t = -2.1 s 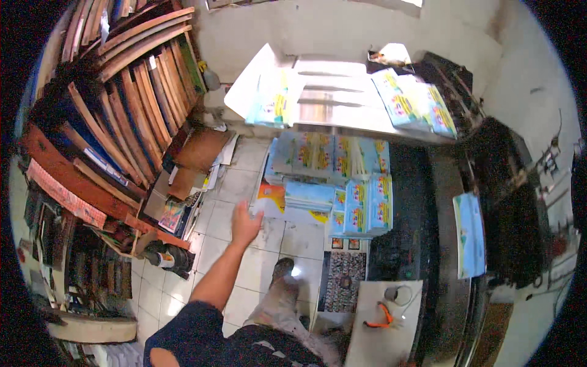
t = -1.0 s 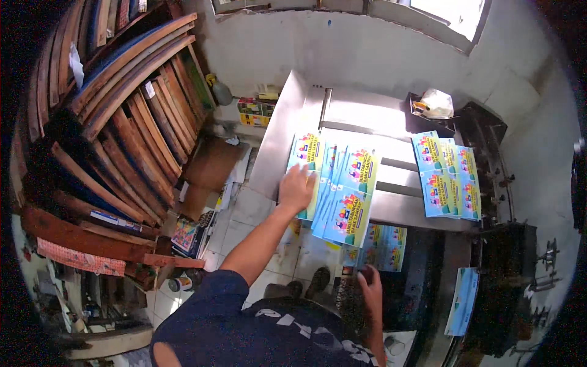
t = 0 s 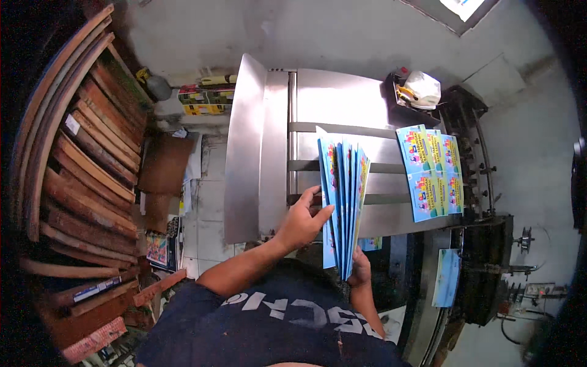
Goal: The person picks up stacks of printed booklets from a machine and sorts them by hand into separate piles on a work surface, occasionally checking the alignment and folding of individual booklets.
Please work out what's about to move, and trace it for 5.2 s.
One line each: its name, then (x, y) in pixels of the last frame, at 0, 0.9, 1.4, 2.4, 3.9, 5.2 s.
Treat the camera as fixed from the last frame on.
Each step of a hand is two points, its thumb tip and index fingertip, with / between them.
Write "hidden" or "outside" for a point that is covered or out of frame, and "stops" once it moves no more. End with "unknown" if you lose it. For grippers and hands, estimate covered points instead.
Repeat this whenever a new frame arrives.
stack of colorful booklets: (342, 204) (339, 187) (346, 188) (346, 185) (363, 186) (371, 186)
blue printed booklet: (417, 172) (420, 169) (351, 190) (339, 180) (345, 173) hidden
blue printed booklet: (437, 172) (437, 172) (417, 172) (426, 152) (380, 182) hidden
blue printed booklet: (452, 174) (452, 174) (452, 174) (452, 174) (397, 177) hidden
left hand: (329, 207)/(322, 188) (338, 193)/(329, 182) (348, 193)/(335, 179) (348, 188)/(342, 184) (357, 192)/(343, 179) (277, 126)/(272, 125)
right hand: (356, 250)/(342, 236) (412, 186)/(419, 179) (405, 184)/(422, 178) (417, 199)/(417, 190) (394, 208)/(399, 186) (352, 221)/(365, 192)

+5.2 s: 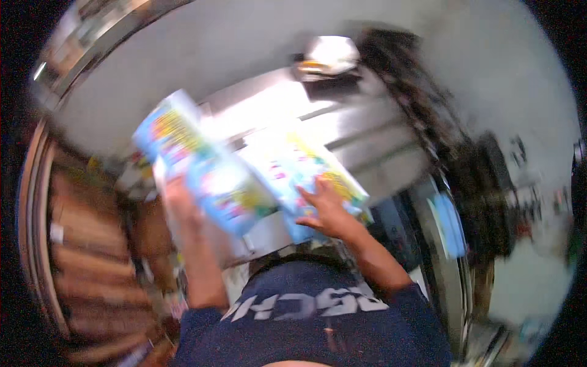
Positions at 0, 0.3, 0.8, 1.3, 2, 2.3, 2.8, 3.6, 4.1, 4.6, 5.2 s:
blue printed booklet: (204, 165) (186, 183) (170, 161) (207, 158) (315, 277) (276, 312) (324, 332) (430, 329) (418, 344) (475, 292) (467, 293)
blue printed booklet: (448, 225) (448, 225) (435, 225) (435, 211) (442, 213) stops
left hand: (186, 172)/(185, 172) (162, 186)/(165, 176) (142, 165)/(146, 152) (182, 155)/(186, 148) (312, 269)/(317, 260) (272, 310)/(278, 304) (317, 326)/(316, 320) (432, 302)/(435, 311) (420, 291)/(415, 292) (358, 254)/(354, 253) (333, 273)/(327, 267)
right hand: (298, 222)/(299, 188) (427, 214)/(435, 218) (441, 241)/(444, 256) (435, 238)/(443, 248) (348, 264)/(350, 256) (305, 311)/(306, 299) (360, 361)/(365, 352) (418, 352)/(425, 337) (425, 356)/(426, 352) (464, 305)/(471, 297) (462, 285)/(473, 280)

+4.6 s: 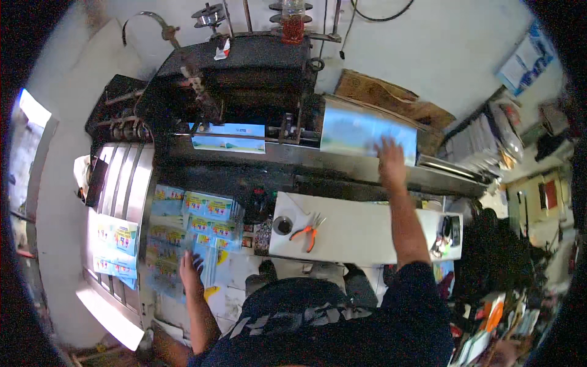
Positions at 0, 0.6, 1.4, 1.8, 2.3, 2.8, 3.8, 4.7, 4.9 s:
blue printed booklet: (367, 133) (365, 144) (366, 157) (366, 157) (366, 157) (366, 157) (366, 157) (227, 142) (213, 143)
left hand: (186, 253)/(193, 252) (218, 275)/(216, 273) (232, 263)/(229, 264) (230, 259)/(226, 259) (247, 302)/(248, 304) (252, 297)/(247, 296) (237, 228)/(234, 228) (211, 149)/(210, 149) (197, 152)/(199, 152)
right hand: (382, 156)/(376, 141) (349, 146)/(354, 127) (404, 253)/(411, 245) (376, 255)/(380, 250) (396, 240)/(401, 237) (365, 220)/(374, 203) (375, 230)/(384, 211) (397, 239)/(405, 222) (394, 238)/(398, 226)

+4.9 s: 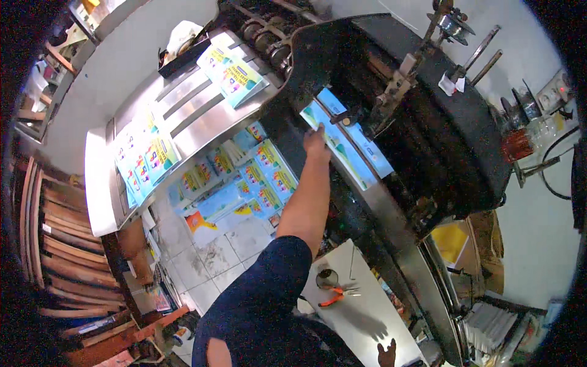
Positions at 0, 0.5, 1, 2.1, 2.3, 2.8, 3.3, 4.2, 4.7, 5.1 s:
blue printed booklet: (347, 139) (331, 122) (311, 135) (190, 304) (234, 298) (289, 305) (283, 299) (262, 308) (250, 319) (260, 311)
clear drinking glass: (327, 279) (327, 279) (327, 279) (348, 285) (382, 323) (390, 344) (387, 355) stops
left hand: (320, 124)/(321, 124) (305, 113)/(305, 112) (287, 154)/(286, 151) (166, 247)/(181, 225) (213, 257)/(231, 239) (283, 279)/(298, 271) (283, 286)/(299, 281) (212, 273)/(205, 263) (181, 259)/(169, 242) (222, 300)/(226, 294)
right hand: (379, 344)/(391, 338) (377, 352)/(390, 346) (373, 358)/(382, 354) (343, 286)/(362, 273) (379, 319)/(400, 315) (388, 340)/(403, 340) (391, 343)/(413, 342) (306, 356)/(317, 345) (304, 365)/(318, 359) (287, 356)/(295, 352)

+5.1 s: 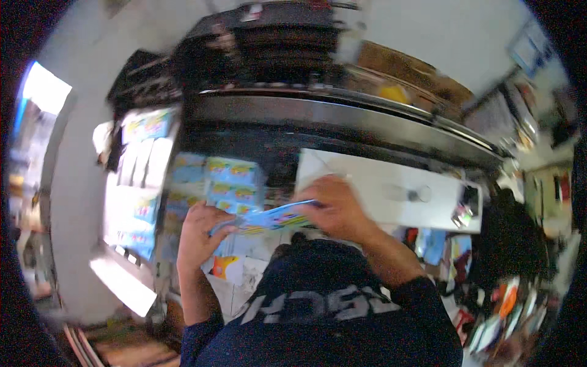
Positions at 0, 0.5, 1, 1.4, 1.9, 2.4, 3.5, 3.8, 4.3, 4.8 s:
blue printed booklet: (266, 217) (296, 223) (307, 218) (288, 213) (281, 210) (276, 219) (254, 207) stops
left hand: (231, 226)/(229, 217) (282, 217)/(281, 215) (303, 212)/(301, 208) (277, 202)/(273, 198) (267, 202)/(262, 197) (256, 201)/(253, 196) (216, 188)/(212, 184) (216, 183)/(212, 179) (220, 173)/(219, 174) (222, 172)/(219, 172)
right hand: (297, 211)/(299, 204) (298, 223)/(298, 213) (313, 211)/(314, 203) (348, 181)/(346, 180) (342, 182)/(337, 178) (351, 180)/(341, 173) (336, 218)/(331, 205) (337, 227)/(336, 219) (331, 236)/(326, 231) (334, 238)/(330, 238)

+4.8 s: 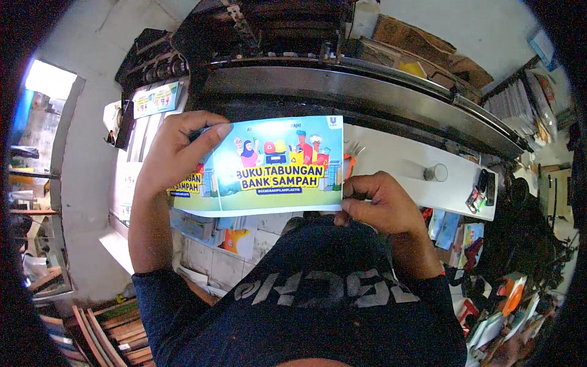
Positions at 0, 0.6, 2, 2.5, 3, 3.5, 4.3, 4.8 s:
blue printed booklet: (255, 168) (256, 168) (258, 170) (257, 169) (263, 168) (264, 167) (274, 193) (277, 201)
left hand: (224, 131)/(223, 132) (227, 130)/(224, 131) (227, 150)/(232, 137) (224, 153)/(231, 140) (232, 151)/(237, 136) (252, 143)/(240, 138) (270, 170)/(262, 169) (272, 177)/(276, 173)
right hand: (342, 208)/(338, 208) (343, 208)/(340, 205) (368, 189)/(372, 188) (362, 191)/(366, 188) (370, 186)/(373, 190) (369, 189)/(372, 192) (369, 194)/(369, 195) (366, 198)/(366, 199)

